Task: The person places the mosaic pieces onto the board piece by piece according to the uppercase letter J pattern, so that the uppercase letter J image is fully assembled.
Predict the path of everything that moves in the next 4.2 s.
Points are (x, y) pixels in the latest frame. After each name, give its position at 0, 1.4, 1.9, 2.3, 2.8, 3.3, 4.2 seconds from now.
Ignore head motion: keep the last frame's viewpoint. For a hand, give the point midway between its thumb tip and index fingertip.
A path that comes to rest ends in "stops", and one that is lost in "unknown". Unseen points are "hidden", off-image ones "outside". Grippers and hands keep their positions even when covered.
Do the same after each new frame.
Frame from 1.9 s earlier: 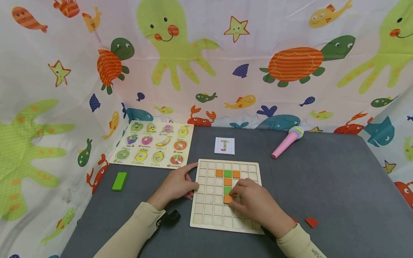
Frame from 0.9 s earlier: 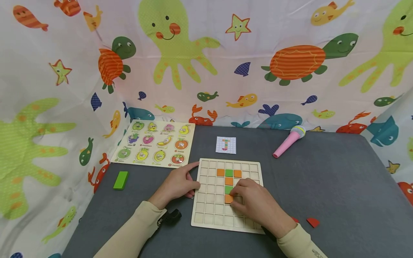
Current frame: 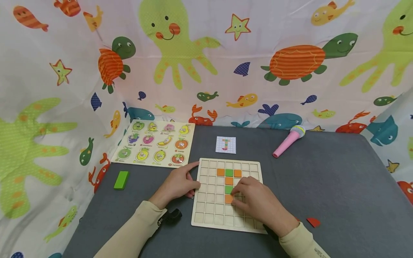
red-pink quarter-circle mosaic tile: (313, 222) (313, 222) (313, 222) (313, 222) (309, 223) (303, 217) (259, 198)
right hand: (234, 198) (315, 225) (322, 228) (317, 227) (313, 228) (300, 217) (258, 199)

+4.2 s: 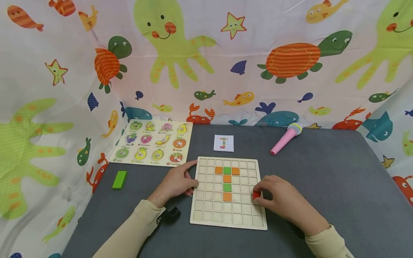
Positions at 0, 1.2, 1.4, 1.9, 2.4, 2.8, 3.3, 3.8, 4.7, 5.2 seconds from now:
red-pink quarter-circle mosaic tile: (256, 195) (227, 205) stops
red-pink quarter-circle mosaic tile: (291, 216) (291, 216) (291, 216) (291, 216) (291, 216) (291, 216) (291, 216) (291, 216) (281, 214) (281, 213)
right hand: (255, 197) (228, 206) (228, 206) (227, 206) (228, 205) (233, 200) (270, 207) (294, 222) (279, 218) (281, 216)

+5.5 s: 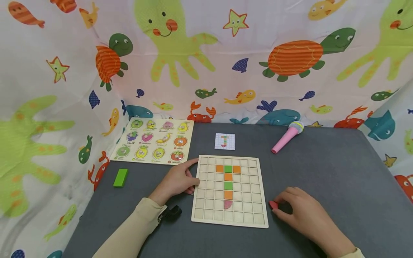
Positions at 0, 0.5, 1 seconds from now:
red-pink quarter-circle mosaic tile: (273, 205) (236, 196) (219, 202)
right hand: (273, 208) (238, 198) (222, 203)

